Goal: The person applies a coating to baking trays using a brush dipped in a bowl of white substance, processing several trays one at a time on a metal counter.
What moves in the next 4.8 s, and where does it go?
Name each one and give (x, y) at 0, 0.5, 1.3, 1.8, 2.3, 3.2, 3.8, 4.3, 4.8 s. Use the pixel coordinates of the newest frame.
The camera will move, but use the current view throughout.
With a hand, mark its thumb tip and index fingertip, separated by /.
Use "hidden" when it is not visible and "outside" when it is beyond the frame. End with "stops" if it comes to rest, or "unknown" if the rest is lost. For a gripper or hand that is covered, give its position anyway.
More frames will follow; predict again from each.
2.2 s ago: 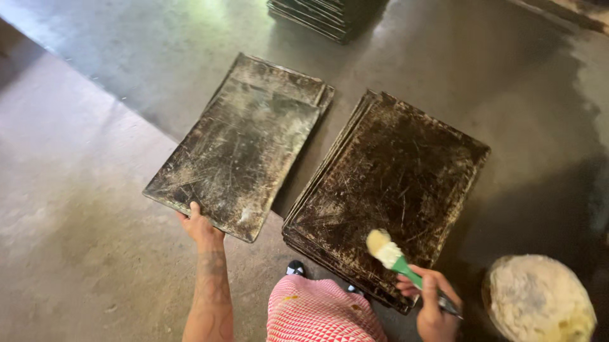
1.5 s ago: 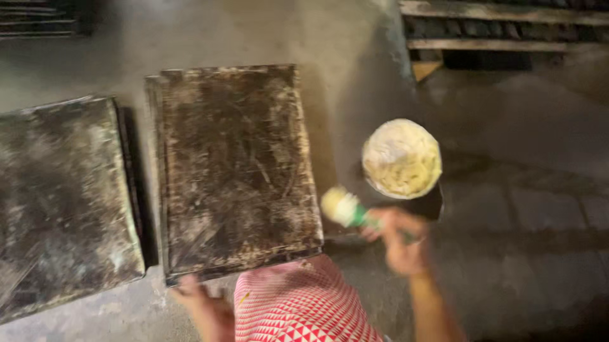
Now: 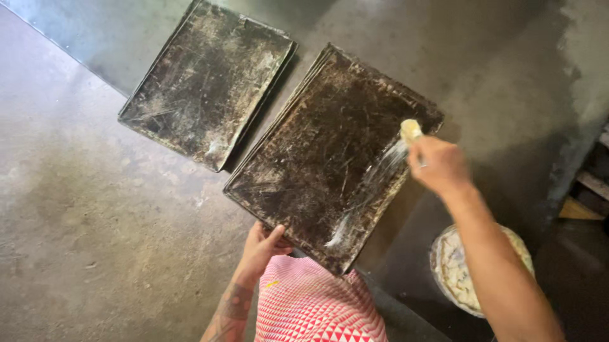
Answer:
green-handled brush: (415, 143) (390, 117) (256, 196) (276, 187) (340, 189) (352, 230) (369, 218) (315, 249) (515, 287)
dark worn baking tray: (335, 159) (329, 161) (333, 153) (333, 152) (340, 160) (346, 169) (229, 118) (217, 84) (210, 87)
left hand: (281, 227)/(279, 221) (281, 228)/(280, 222) (284, 228)/(284, 222) (282, 227)/(280, 221) (283, 228)/(282, 224) (235, 177)/(239, 177) (171, 167)/(161, 159) (173, 135)/(150, 134) (246, 222)/(236, 210)
right hand: (400, 164)/(401, 164) (378, 134)/(379, 134) (262, 203)/(267, 201) (280, 207)/(280, 203) (341, 211)/(343, 206) (375, 228)/(359, 233) (402, 231)/(380, 225) (332, 254)/(323, 247) (525, 290)/(511, 287)

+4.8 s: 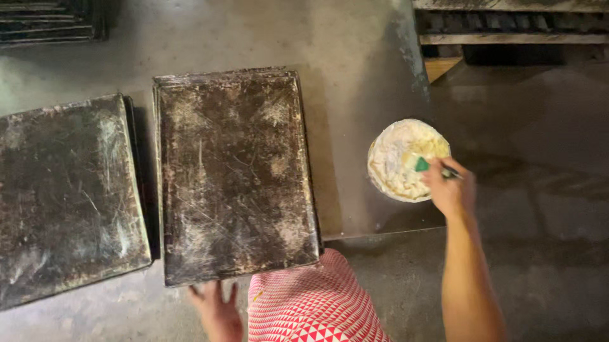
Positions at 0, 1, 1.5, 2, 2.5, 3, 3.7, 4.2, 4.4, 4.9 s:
green-handled brush: (423, 165) (295, 231) (266, 212) (232, 193) (199, 162) (166, 121) (254, 197) (322, 177) (324, 185) (256, 260)
dark worn baking tray: (236, 178) (230, 175) (220, 180) (215, 183) (218, 184) (226, 184) (224, 177) (208, 205) (119, 244) (64, 205)
left hand: (199, 289)/(186, 285) (232, 270)/(192, 266) (229, 274)/(190, 272) (232, 276)/(187, 278) (235, 275)/(197, 275) (242, 276)/(204, 277) (235, 271)/(197, 269) (189, 292)/(163, 295) (118, 322)/(92, 329) (69, 280)/(44, 291)
right hand: (430, 163)/(423, 167) (310, 234)/(313, 229) (283, 229)/(282, 227) (253, 202)/(251, 200) (218, 190)/(223, 186) (178, 160)/(189, 155) (271, 220)/(271, 218) (353, 170)/(334, 172) (349, 180)/(337, 180) (269, 263)/(266, 260)

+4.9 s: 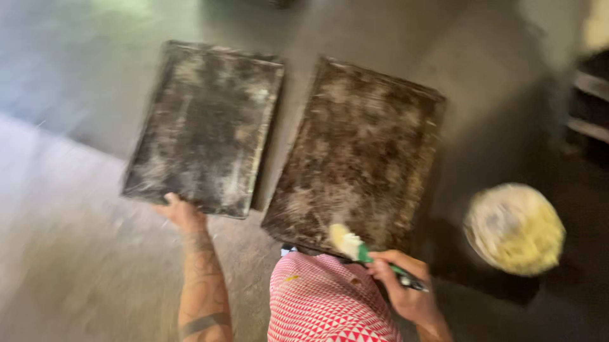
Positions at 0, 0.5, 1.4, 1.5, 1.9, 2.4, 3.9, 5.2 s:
green-handled brush: (364, 254) (521, 260) (462, 176) (446, 159) (417, 200) (386, 219) (310, 166) (465, 223)
dark worn baking tray: (356, 161) (356, 161) (350, 168) (347, 172) (352, 171) (355, 171) (365, 177) (296, 186)
left hand: (170, 193)/(148, 192) (216, 238)/(219, 230) (315, 258)/(311, 256) (314, 258)/(313, 257) (317, 258)/(318, 255) (322, 261)/(323, 258) (332, 264)/(327, 252) (244, 253)/(219, 256)
right hand: (380, 262)/(372, 258) (537, 271)/(525, 269) (474, 189)/(473, 181) (444, 173)/(445, 171) (434, 210)/(433, 209) (404, 230)/(404, 230) (313, 193)/(314, 188) (510, 232)/(479, 225)

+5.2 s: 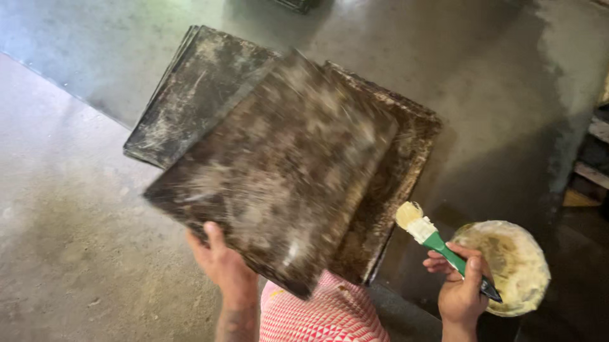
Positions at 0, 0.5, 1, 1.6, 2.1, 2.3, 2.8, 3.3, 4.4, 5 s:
green-handled brush: (436, 242) (360, 249) (417, 287) (512, 305) (435, 186) (372, 266) (349, 221) (341, 179) (300, 139) (360, 187)
dark worn baking tray: (274, 173) (202, 117) (200, 112) stops
dark worn baking tray: (390, 181) (390, 181) (390, 181) (361, 191) (351, 184) (349, 183) (334, 179) (333, 180) (339, 186) (335, 180)
left hand: (209, 226)/(189, 224) (147, 172)/(140, 167) (170, 193)/(179, 190) (288, 256)/(266, 236) (304, 262)/(273, 235) (302, 262)/(268, 236) (297, 260)/(259, 235) (300, 263)/(260, 240) (305, 266)/(267, 244) (300, 258)/(260, 242)
right hand: (478, 258)/(450, 247) (382, 259)/(372, 252) (432, 304)/(424, 297) (522, 299)/(521, 297) (432, 202)/(434, 198) (378, 297)/(385, 295) (358, 258)/(356, 257) (343, 208)/(350, 210) (304, 163)/(311, 162) (363, 216)/(360, 211)

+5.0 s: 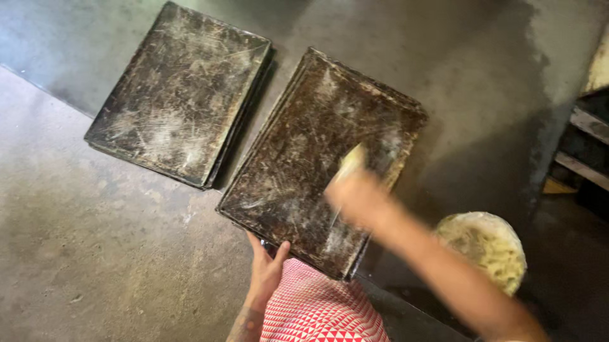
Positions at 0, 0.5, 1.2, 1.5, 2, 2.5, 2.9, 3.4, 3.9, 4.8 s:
green-handled brush: (347, 171) (347, 242) (386, 227) (314, 226) (355, 240) (322, 258) (503, 282) (489, 259) (373, 227) (384, 122)
dark worn baking tray: (324, 163) (320, 164) (331, 171) (277, 150) (184, 104) (180, 90) (186, 100) stops
dark worn baking tray: hidden hidden hidden (338, 162) (338, 162) (338, 162) (338, 162) (339, 168) (334, 166) (331, 172)
left hand: (288, 242)/(247, 227) (235, 206)/(216, 191) (254, 212)/(250, 206) (209, 188)/(204, 175) (127, 160)/(111, 161) (160, 150)/(136, 148) (223, 228)/(196, 217) (286, 252)/(255, 226) (285, 243)/(254, 218) (286, 250)/(251, 227)
right hand: (350, 199)/(347, 195) (367, 236)/(352, 239) (409, 232)/(395, 227) (354, 229)/(336, 227) (381, 249)/(365, 243) (342, 264)/(331, 258) (509, 284)/(503, 282) (488, 259)/(488, 256) (382, 250)/(390, 248) (374, 149)/(374, 149)

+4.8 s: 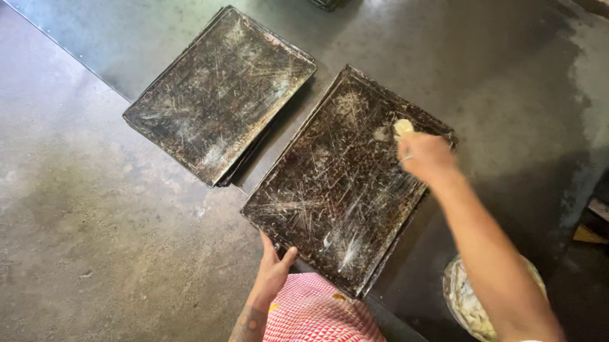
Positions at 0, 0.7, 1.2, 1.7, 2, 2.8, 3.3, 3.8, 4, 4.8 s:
green-handled brush: (405, 137) (328, 152) (348, 96) (365, 141) (321, 233) (388, 253) (322, 256) (451, 314) (502, 326) (438, 225)
dark worn baking tray: (347, 181) (343, 179) (351, 183) (345, 178) (345, 176) (216, 140) (217, 100) stops
left hand: (294, 250)/(263, 224) (294, 248)/(262, 221) (300, 252)/(268, 226) (297, 246)/(266, 220) (296, 248)/(271, 222) (150, 186)/(136, 178) (164, 139)/(144, 138) (204, 216)/(208, 213) (273, 250)/(247, 225) (286, 252)/(253, 223)
right hand: (392, 162)/(392, 163) (315, 167)/(326, 178) (341, 110)/(343, 113) (364, 142)/(365, 141) (326, 257)/(316, 256) (420, 262)/(403, 256) (339, 260)/(332, 262) (464, 335)/(457, 323) (517, 331)/(509, 330) (445, 240)/(446, 231)

